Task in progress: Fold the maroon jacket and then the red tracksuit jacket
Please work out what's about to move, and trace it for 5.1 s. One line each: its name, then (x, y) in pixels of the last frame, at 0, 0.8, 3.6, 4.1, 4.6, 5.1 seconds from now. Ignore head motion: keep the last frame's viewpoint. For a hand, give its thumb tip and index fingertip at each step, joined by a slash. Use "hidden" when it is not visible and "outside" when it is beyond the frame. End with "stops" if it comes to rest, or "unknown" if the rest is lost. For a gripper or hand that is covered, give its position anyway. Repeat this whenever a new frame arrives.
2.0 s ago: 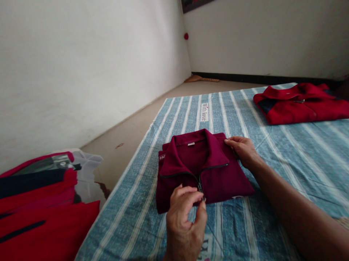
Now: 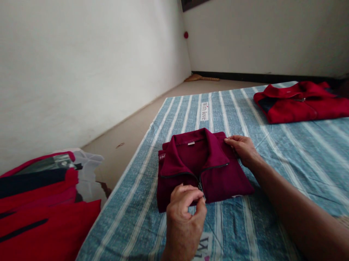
maroon zip jacket: (202, 170) (201, 171) (193, 157) (198, 158) (198, 163) (200, 173)
right hand: (224, 140)/(226, 143) (223, 140)/(225, 144) (223, 133)/(225, 136) (226, 133)/(227, 136) (226, 135)/(226, 139) (225, 140)/(226, 143)

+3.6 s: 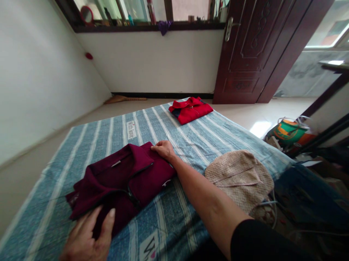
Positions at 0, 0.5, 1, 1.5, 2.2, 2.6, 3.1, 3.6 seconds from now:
maroon zip jacket: (125, 185) (127, 181) (129, 186) (133, 194) (139, 195) (141, 194) (143, 193) (139, 195)
right hand: (151, 148)/(153, 150) (152, 146)/(154, 149) (152, 149)/(154, 152) (151, 152)/(154, 155) stops

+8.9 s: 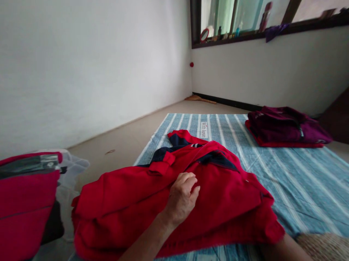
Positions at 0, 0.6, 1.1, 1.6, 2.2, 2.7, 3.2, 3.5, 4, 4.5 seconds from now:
red tracksuit jacket with navy panels: (183, 195) (175, 195) (175, 193) (174, 192) (175, 192) (176, 192) (180, 198) stops
left hand: (197, 187)/(201, 184) (225, 212)/(229, 204) (228, 211)/(231, 204) (233, 207)/(235, 204) (232, 202)/(235, 212) (205, 176)/(205, 179) (119, 150)/(105, 157) (136, 159)/(135, 160) (195, 187)/(199, 185) (196, 185)/(198, 186)

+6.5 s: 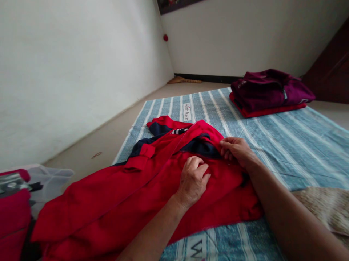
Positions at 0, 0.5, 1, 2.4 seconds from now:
left hand: (208, 174)/(209, 170) (209, 169)/(211, 171) (199, 164)/(203, 169) (164, 223)/(166, 219)

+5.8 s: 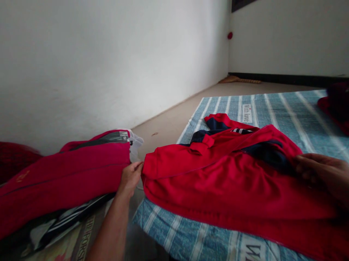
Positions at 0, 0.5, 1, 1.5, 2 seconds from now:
left hand: (145, 164)/(146, 163) (143, 168)/(140, 164) (146, 179)/(144, 167) (145, 177)/(144, 178) (140, 161)/(140, 164)

